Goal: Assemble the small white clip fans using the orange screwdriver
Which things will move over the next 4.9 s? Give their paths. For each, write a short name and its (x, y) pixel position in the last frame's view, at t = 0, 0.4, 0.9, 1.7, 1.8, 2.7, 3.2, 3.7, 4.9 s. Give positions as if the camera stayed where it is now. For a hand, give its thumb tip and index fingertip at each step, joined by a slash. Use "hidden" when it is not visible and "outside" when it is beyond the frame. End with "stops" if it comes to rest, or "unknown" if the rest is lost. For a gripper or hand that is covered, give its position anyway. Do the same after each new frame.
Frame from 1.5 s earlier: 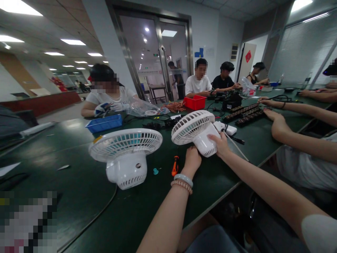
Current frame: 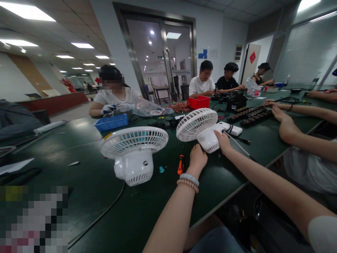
white clip fan with teal blades: (134, 153) (134, 153) (134, 153) (138, 151) (139, 150) stops
small teal knob: (162, 169) (162, 169) (162, 169) (162, 169) (162, 169) (163, 173) (162, 169) (151, 160) (152, 162)
left hand: (202, 152)/(203, 149) (201, 153)/(203, 145) (196, 162)/(201, 148) (150, 167)/(131, 152) (151, 168)/(129, 152) (154, 167)/(134, 150) (154, 167)/(132, 151) (153, 166)/(134, 153) (153, 167)/(147, 156)

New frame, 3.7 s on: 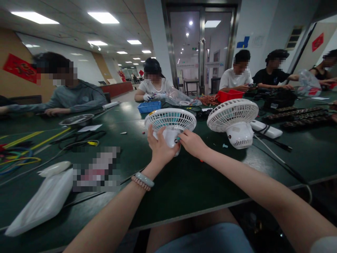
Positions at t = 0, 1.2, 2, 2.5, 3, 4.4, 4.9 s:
left hand: (179, 144)/(165, 128) (179, 144)/(175, 134) (178, 143)/(180, 138) stops
right hand: (182, 141)/(181, 141) (183, 143)/(178, 139) (191, 154)/(188, 152) (191, 151)/(188, 152) (189, 142)/(186, 143) (181, 140)/(183, 139) (181, 141)/(182, 140)

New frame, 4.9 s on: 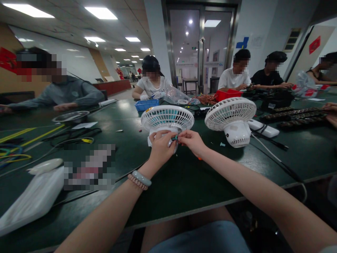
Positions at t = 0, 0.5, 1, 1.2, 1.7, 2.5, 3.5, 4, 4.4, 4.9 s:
orange and black screwdriver: (200, 158) (200, 158) (200, 158) (200, 158) (200, 158) (200, 158) hidden hidden (195, 156) (202, 124)
right hand: (177, 139)/(179, 138) (182, 156)/(178, 156) (183, 155)/(182, 157) (182, 147)/(180, 149) (179, 139)/(178, 139) (177, 137)/(180, 138) (177, 138)/(180, 138) (190, 156)/(190, 149) (193, 162)/(194, 155) (202, 124)/(202, 121)

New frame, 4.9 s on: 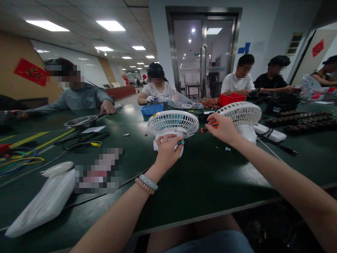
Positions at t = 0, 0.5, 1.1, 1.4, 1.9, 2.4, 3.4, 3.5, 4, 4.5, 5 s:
orange and black screwdriver: (209, 127) (213, 134) (211, 136) (211, 137) (211, 137) (211, 137) (210, 134) stops
right hand: (208, 128)/(208, 125) (216, 128)/(218, 129) (213, 130)/(215, 131) (212, 131)/(214, 132) (212, 129)/(214, 132) (213, 135)/(215, 132) (219, 126)/(219, 129) stops

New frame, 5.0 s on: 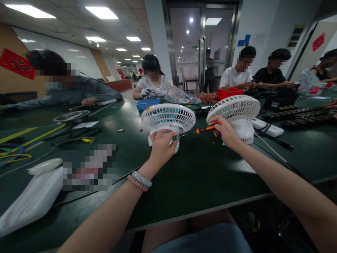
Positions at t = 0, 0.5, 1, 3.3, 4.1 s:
orange and black screwdriver: (206, 129) (206, 129) (204, 146) (220, 163) (213, 150)
right hand: (215, 126)/(211, 124) (210, 128)/(212, 127) (204, 152)/(207, 151) (244, 196)/(229, 198) (218, 159)/(213, 151)

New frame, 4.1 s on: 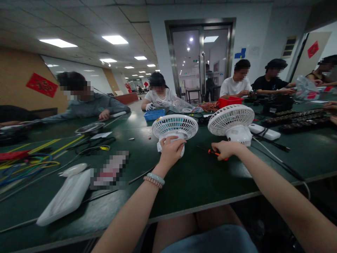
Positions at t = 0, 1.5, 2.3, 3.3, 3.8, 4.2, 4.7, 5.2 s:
orange and black screwdriver: (215, 153) (209, 138) (208, 133) stops
right hand: (220, 161)/(215, 153) (213, 132)/(214, 134) (216, 127)/(215, 129) (216, 127)/(213, 129) (216, 128)/(212, 127) (216, 128)/(212, 127) (216, 129)/(213, 129) (216, 127)/(213, 130)

